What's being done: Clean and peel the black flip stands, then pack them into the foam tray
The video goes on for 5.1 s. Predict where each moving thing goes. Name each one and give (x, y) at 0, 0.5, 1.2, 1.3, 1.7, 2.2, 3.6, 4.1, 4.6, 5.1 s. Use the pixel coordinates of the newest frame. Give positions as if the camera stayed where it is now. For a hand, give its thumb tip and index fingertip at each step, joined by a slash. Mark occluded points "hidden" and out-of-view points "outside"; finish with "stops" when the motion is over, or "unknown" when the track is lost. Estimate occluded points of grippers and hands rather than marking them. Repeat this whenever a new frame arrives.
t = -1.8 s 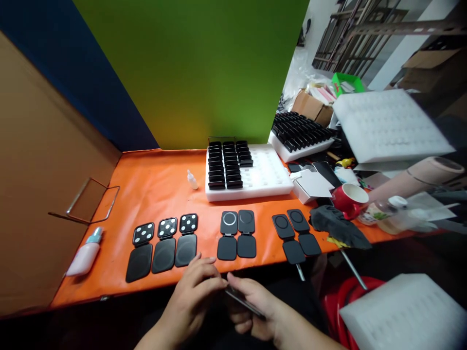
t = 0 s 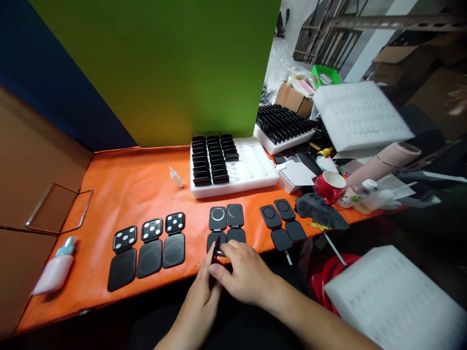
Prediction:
black flip stand: (215, 259) (216, 260) (222, 268) (223, 270) (214, 269) (221, 278) (219, 287) (194, 240) (198, 231) (198, 231)
black flip stand: (217, 228) (217, 228) (217, 228) (217, 228) (217, 228) (217, 228) (217, 228) (217, 228) (217, 227) (216, 261)
small metal rod tool: (220, 254) (220, 263) (231, 259) (233, 258) hidden hidden (234, 283) (245, 251) (252, 258) (251, 259)
left hand: (219, 276)/(216, 249) (222, 275)/(217, 249) (221, 288)/(220, 251) (220, 291)/(222, 254) (221, 268)/(221, 253) (216, 288)/(227, 263) (218, 295)/(226, 273) (191, 221)/(188, 209) (225, 247)/(219, 224) (203, 261)/(205, 261)
right hand: (215, 264)/(221, 261) (216, 266)/(221, 269) (226, 254)/(228, 263) (225, 258)/(229, 267) (222, 259)/(220, 271) unknown

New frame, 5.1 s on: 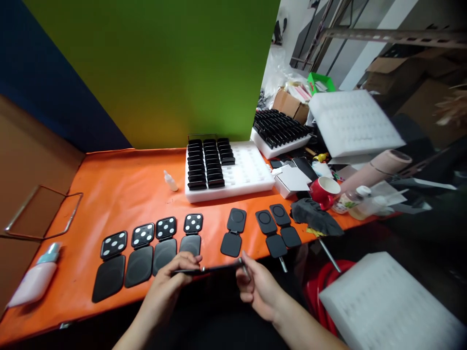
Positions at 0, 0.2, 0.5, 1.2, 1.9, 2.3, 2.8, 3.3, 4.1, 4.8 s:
black flip stand: (208, 269) (215, 302) (212, 266) (226, 268) (224, 267) (224, 279) (225, 282) (216, 276) (232, 282) (224, 290)
small metal rod tool: (244, 267) (238, 270) (230, 273) (228, 274) (226, 275) (230, 272) (236, 268) (228, 270) (242, 274) (237, 289)
left hand: (194, 270)/(197, 270) (206, 282)/(201, 286) (202, 262)/(220, 255) (225, 290)/(223, 258) (227, 290)/(228, 265) (227, 307)/(229, 265) (217, 307)/(228, 269) (219, 273)/(223, 261) (226, 284)/(233, 268) (223, 295)/(233, 279)
right hand: (244, 253)/(234, 267) (222, 287)/(221, 301) (221, 271)/(218, 276) (232, 265)/(228, 270) (220, 281)/(227, 285) (229, 267)/(229, 280) (229, 269)/(231, 279) (229, 265)/(224, 277) (243, 259)/(241, 278) (235, 271)/(236, 292)

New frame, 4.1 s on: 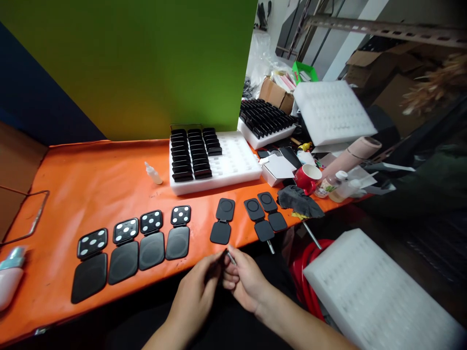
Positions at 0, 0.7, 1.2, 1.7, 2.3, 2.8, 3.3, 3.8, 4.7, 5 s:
black flip stand: (221, 267) (213, 273) (215, 271) (214, 277) (203, 266) (219, 279) (207, 259) (210, 262) (189, 224) (189, 218)
small metal rod tool: (231, 259) (227, 274) (228, 275) (228, 281) (218, 268) hidden hidden hidden hidden (260, 271)
left hand: (216, 270)/(223, 255) (213, 280)/(222, 264) (216, 278)/(224, 261) (218, 279)/(225, 264) (204, 267)/(208, 267) (210, 294)/(225, 273) (214, 266)/(216, 255) (216, 269)/(217, 256) (198, 205)/(196, 192) (221, 225)/(218, 207)
right hand: (232, 245)/(230, 263) (224, 257)/(226, 276) (227, 256)/(225, 277) (229, 256)/(222, 278) (220, 265)/(215, 281) (227, 262)/(222, 272) (263, 260)/(259, 267) (285, 255)/(283, 257) (267, 242)/(265, 244) (259, 272)/(254, 268)

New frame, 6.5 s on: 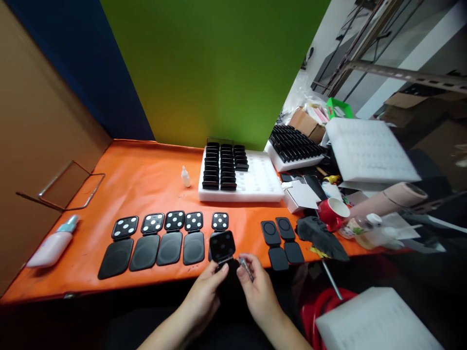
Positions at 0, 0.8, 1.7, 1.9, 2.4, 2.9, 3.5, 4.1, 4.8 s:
black flip stand: (224, 260) (228, 269) (229, 279) (229, 280) (231, 286) (229, 282) (227, 278) (225, 277) (220, 275)
small metal rod tool: (247, 268) (234, 274) (236, 279) (237, 280) (244, 288) (239, 279) (231, 279) (249, 280) (251, 283)
left hand: (228, 263)/(236, 250) (229, 283)/(229, 253) (225, 306)/(234, 261) (224, 308)/(235, 262) (221, 320)/(240, 267) (226, 316)/(236, 269) (223, 303)/(230, 261) (229, 273)/(234, 266) (228, 270)/(232, 269)
right hand: (243, 267)/(240, 257) (230, 273)/(233, 278) (241, 284)/(237, 286) (243, 289)/(235, 287) (248, 295)/(239, 300) (233, 282)/(231, 285) (233, 283)/(232, 287) (246, 262)/(238, 272) (250, 260)/(238, 270)

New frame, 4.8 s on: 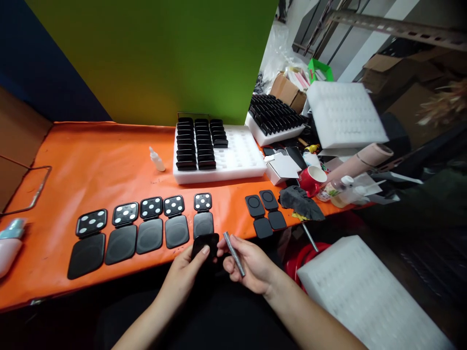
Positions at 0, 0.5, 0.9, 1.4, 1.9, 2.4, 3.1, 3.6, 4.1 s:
black flip stand: (206, 253) (215, 259) (218, 267) (214, 256) (218, 257) (210, 247) (241, 259) (227, 215) (226, 214)
black flip stand: (258, 216) (258, 216) (258, 216) (258, 216) (258, 216) (258, 216) (258, 216) (258, 216) (251, 222)
small metal rod tool: (234, 255) (224, 250) (237, 277) (224, 251) (228, 258) (233, 267) (259, 288) (274, 249) (278, 240)
left hand: (210, 248)/(216, 245) (209, 270)/(219, 249) (209, 280)/(224, 254) (215, 258)/(221, 246) (211, 268)/(220, 244) (216, 245)/(218, 248) (238, 264)/(249, 249) (225, 198)/(222, 184) (240, 228)/(261, 217)
right hand: (232, 235)/(221, 245) (225, 248)/(225, 264) (227, 252)/(228, 264) (223, 251)/(220, 264) (223, 255)/(219, 263) (228, 247)/(219, 260) (250, 244)/(250, 258) (271, 229)/(272, 241) (271, 235)/(272, 246)

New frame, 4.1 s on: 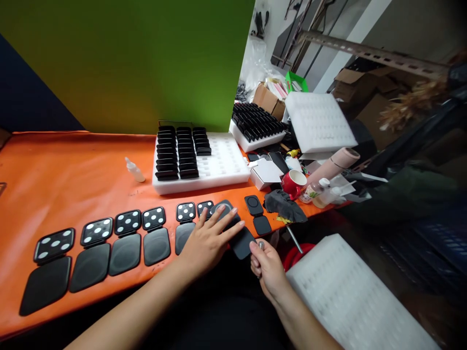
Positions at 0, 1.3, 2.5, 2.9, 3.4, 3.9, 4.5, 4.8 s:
black flip stand: (235, 230) (210, 261) (211, 264) (207, 268) (205, 271) (201, 264) (213, 276) (228, 264)
small metal rod tool: (261, 247) hidden hidden hidden hidden hidden (231, 285) (243, 279)
left hand: (223, 237)/(243, 225) (208, 273)/(212, 242) (201, 284)/(215, 246) (207, 281)/(214, 250) (203, 276)/(212, 256) (204, 268)/(208, 258) (208, 287)/(220, 266) (223, 280)/(237, 262)
right hand: (253, 242)/(255, 254) (209, 263)/(214, 266) (220, 254)/(216, 261) (212, 255)/(212, 266) (214, 257)/(215, 276) (217, 260)/(212, 272) (223, 264)/(220, 276) (237, 253)/(232, 262)

